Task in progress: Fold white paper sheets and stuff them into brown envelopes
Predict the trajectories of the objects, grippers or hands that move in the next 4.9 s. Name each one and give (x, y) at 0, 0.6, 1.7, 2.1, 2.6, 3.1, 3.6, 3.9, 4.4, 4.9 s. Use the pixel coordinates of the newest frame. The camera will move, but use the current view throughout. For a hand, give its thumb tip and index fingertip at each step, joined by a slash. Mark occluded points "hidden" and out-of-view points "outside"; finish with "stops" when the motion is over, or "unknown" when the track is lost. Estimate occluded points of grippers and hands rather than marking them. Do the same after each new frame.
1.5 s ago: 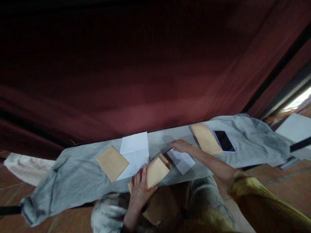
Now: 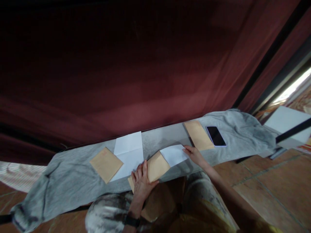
brown envelope: (150, 172) (155, 169) (158, 169) (159, 168) (162, 151) stops
left hand: (154, 179)/(145, 161) (158, 178)/(151, 158) (165, 176)/(161, 156) (165, 176)/(162, 157) (155, 163)/(145, 159) (163, 163)/(160, 157) (159, 159)/(158, 151) (166, 146)/(163, 138) (167, 148)/(166, 141) (170, 160)/(170, 151)
right hand: (183, 150)/(182, 152) (175, 156)/(174, 158) (172, 162)/(172, 163) (174, 160)/(175, 157) (176, 158)/(174, 156) (177, 158)/(176, 157) (174, 163)/(167, 160) (173, 163)/(167, 160) (174, 163)/(167, 159) (175, 158)/(170, 155)

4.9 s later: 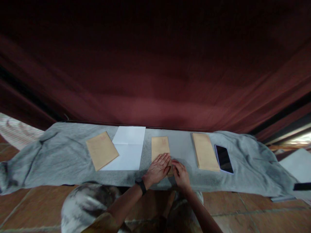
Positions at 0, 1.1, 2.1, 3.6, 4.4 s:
left hand: (169, 168)/(172, 158) (165, 176)/(170, 171) (164, 170)/(169, 163) unknown
right hand: (175, 168)/(170, 163) (166, 162)/(162, 153) (168, 183)/(164, 175) (164, 181)/(163, 169) (167, 172)/(162, 176)

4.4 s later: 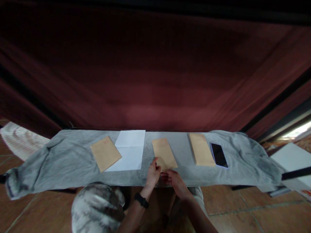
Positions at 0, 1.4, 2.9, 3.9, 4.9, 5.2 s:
left hand: (158, 168)/(159, 159) (170, 152)/(170, 145) (172, 187)/(173, 175) (170, 191)/(172, 174) (169, 158)/(167, 148) (169, 155)/(168, 147)
right hand: (167, 169)/(163, 173) (167, 178)/(165, 167) (162, 161)/(158, 155) (167, 158)/(166, 150) (171, 177)/(167, 167) (171, 177)/(167, 167)

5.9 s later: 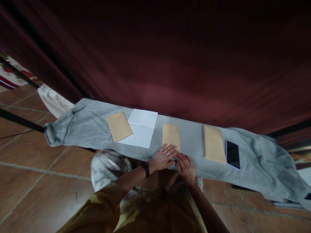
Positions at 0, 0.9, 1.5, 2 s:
left hand: (174, 164)/(178, 153) (170, 170)/(175, 157) (169, 170)/(173, 157) (165, 159)/(171, 154)
right hand: (180, 163)/(176, 156) (176, 163)/(174, 153) (176, 162)/(176, 152) (180, 155)/(179, 150)

